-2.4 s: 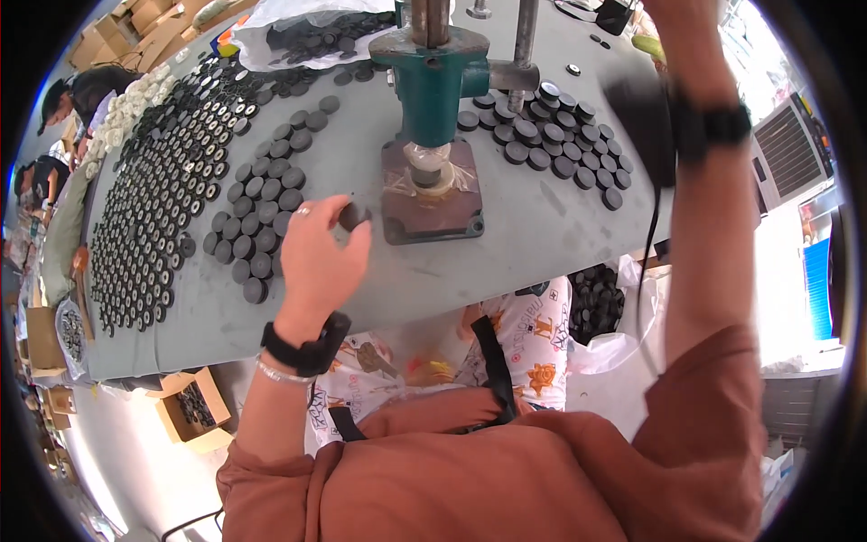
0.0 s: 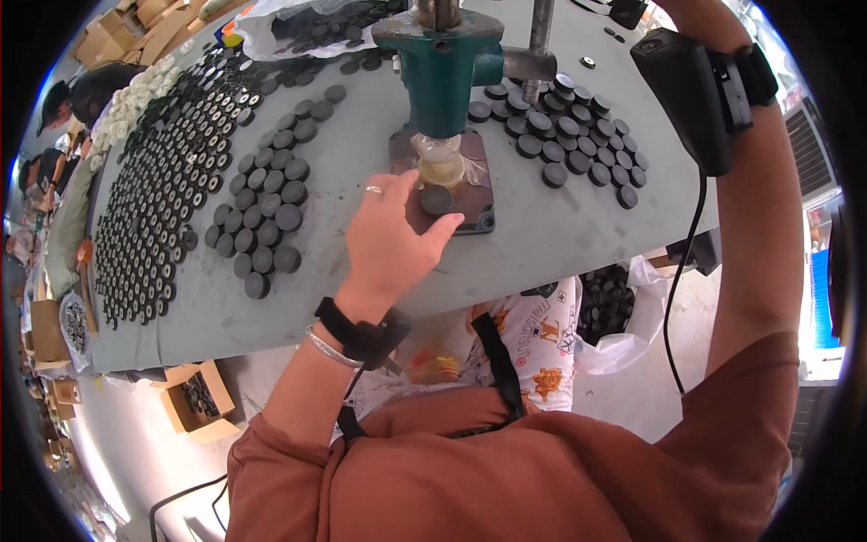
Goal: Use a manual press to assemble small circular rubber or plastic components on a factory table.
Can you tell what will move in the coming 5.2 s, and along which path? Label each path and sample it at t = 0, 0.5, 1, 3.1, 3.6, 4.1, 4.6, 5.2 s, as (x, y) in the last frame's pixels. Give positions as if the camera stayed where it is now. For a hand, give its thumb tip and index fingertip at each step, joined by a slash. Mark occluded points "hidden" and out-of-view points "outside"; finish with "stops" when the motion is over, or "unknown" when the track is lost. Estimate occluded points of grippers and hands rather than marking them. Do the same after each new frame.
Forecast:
metal press lever with red grip: hidden hidden hidden (540, 31) (603, 167) (575, 177) (635, 49) (633, 48)
black round plastic wheel: (436, 199) (431, 173) (432, 162) hidden hidden hidden hidden hidden
black round plastic wheel: (287, 257) (287, 257) (287, 257) (430, 165) stops
left hand: (443, 215)/(418, 184) (442, 186)/(414, 167) (450, 175)/(425, 149) (441, 179)/(413, 163) (365, 208)/(344, 183) (271, 282)/(223, 257) (307, 266)/(263, 217) (349, 237)/(304, 190)

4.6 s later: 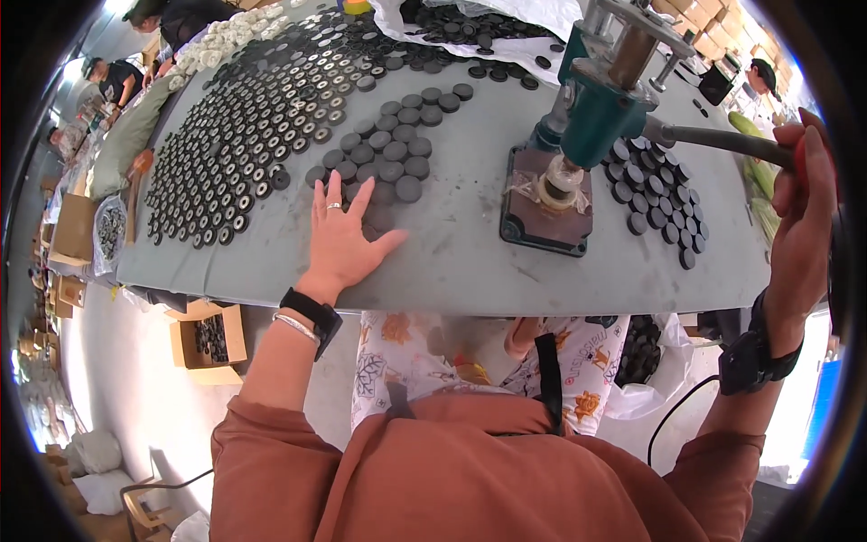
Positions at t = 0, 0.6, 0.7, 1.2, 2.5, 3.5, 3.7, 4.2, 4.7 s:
metal press lever with red grip: (732, 141) (729, 138) (737, 141) (697, 96) (692, 77) (689, 103) stops
black round wheel with bearing: hidden (475, 178) (475, 178) (517, 191) (540, 243) (534, 271) (540, 277) (540, 295) (534, 277)
black round plastic cap: hidden (475, 175) (475, 175) (518, 187) (534, 229) (538, 258) (544, 264) (558, 262) (538, 270)
left hand: (399, 240)/(370, 180) (454, 224)/(424, 168) (454, 210)/(444, 163) (512, 205)/(509, 176) (524, 245)/(535, 205) (515, 263)/(526, 242) (519, 272)/(532, 254) (529, 324)/(546, 251) (509, 293)/(513, 257)
right hand: (812, 146)/(789, 113) (802, 155)/(787, 115) (799, 156)/(781, 115) (743, 107)/(761, 118) unknown

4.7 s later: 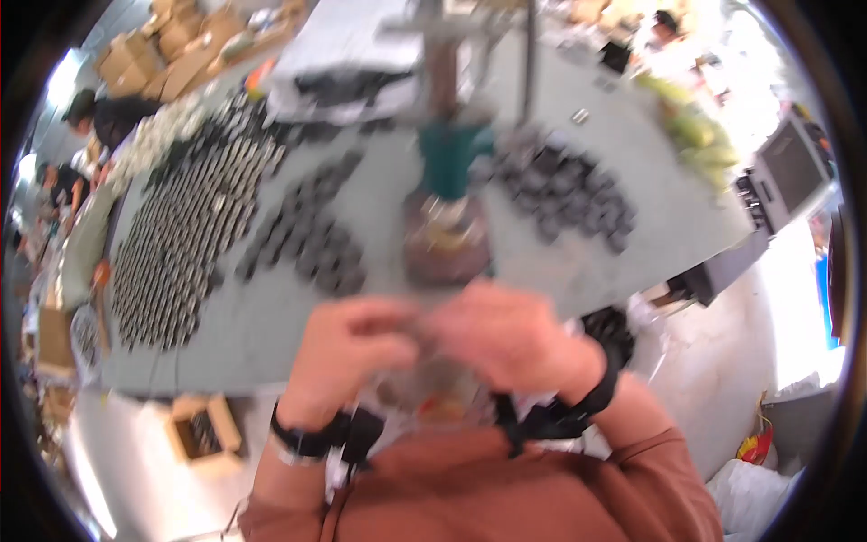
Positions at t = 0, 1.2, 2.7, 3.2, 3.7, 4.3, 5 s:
metal press lever with red grip: (528, 61) (528, 61) (528, 61) (541, 89) (559, 134) (556, 233) (569, 106)
black round wheel with bearing: (417, 332) (437, 315) (443, 235) (450, 235) (448, 234) (440, 244) hidden
black round plastic cap: (419, 325) (438, 308) (443, 231) (450, 231) (448, 231) (440, 241) hidden
black round plastic wheel: hidden hidden hidden (351, 300) (351, 300) (350, 301) (442, 231)
left hand: (405, 349)/(408, 314) (408, 319)/(418, 299) (439, 229)/(437, 218) (458, 243)/(444, 220) (460, 239)/(441, 220) (366, 314)/(344, 292) (452, 240)/(414, 196)
right hand: (455, 347)/(437, 326) (467, 334)/(448, 306) (543, 165)/(547, 162) unknown

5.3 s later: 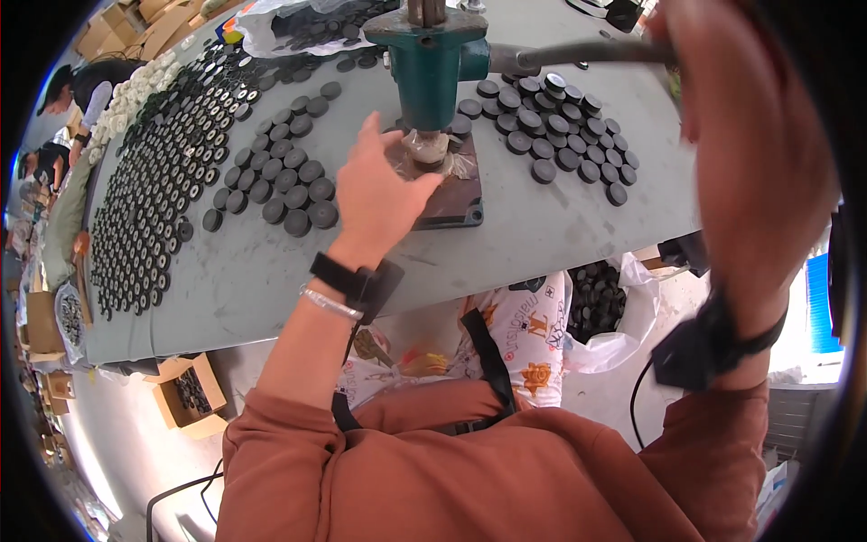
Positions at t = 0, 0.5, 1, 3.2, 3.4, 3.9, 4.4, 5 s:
metal press lever with red grip: (603, 53) (547, 162) (571, 16) (521, 29) stops
black round plastic wheel: (322, 214) (323, 214) (389, 185) (454, 143) (454, 143) (470, 161) (474, 210) (462, 222)
left hand: (431, 174)/(383, 119) (333, 221)/(317, 199) (395, 199)/(377, 171) (299, 238)/(278, 220) (299, 245)/(286, 230) (394, 253)/(386, 226) (461, 226)/(462, 195) (451, 238)/(455, 210)
right hand: (692, 55)/(695, 61) (529, 285)/(547, 277) (695, 7)/(687, 3) outside (519, 137)/(499, 120) (478, 175)/(485, 158) (479, 219)/(468, 190) (472, 236)/(471, 209)

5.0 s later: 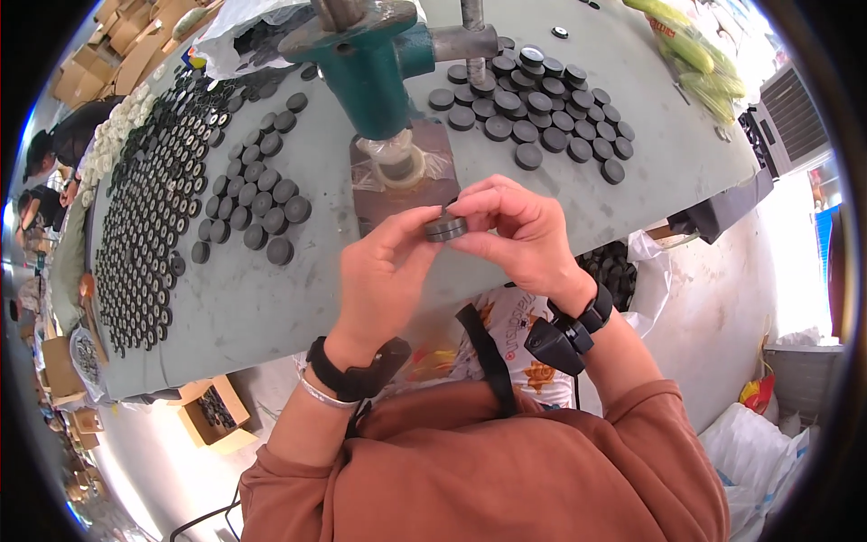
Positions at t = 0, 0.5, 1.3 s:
left hand: (435, 245)/(437, 214) (436, 252)/(441, 215) (429, 258)/(434, 239)
right hand: (457, 242)/(451, 213) (457, 249)/(454, 220) (450, 250)/(445, 238)

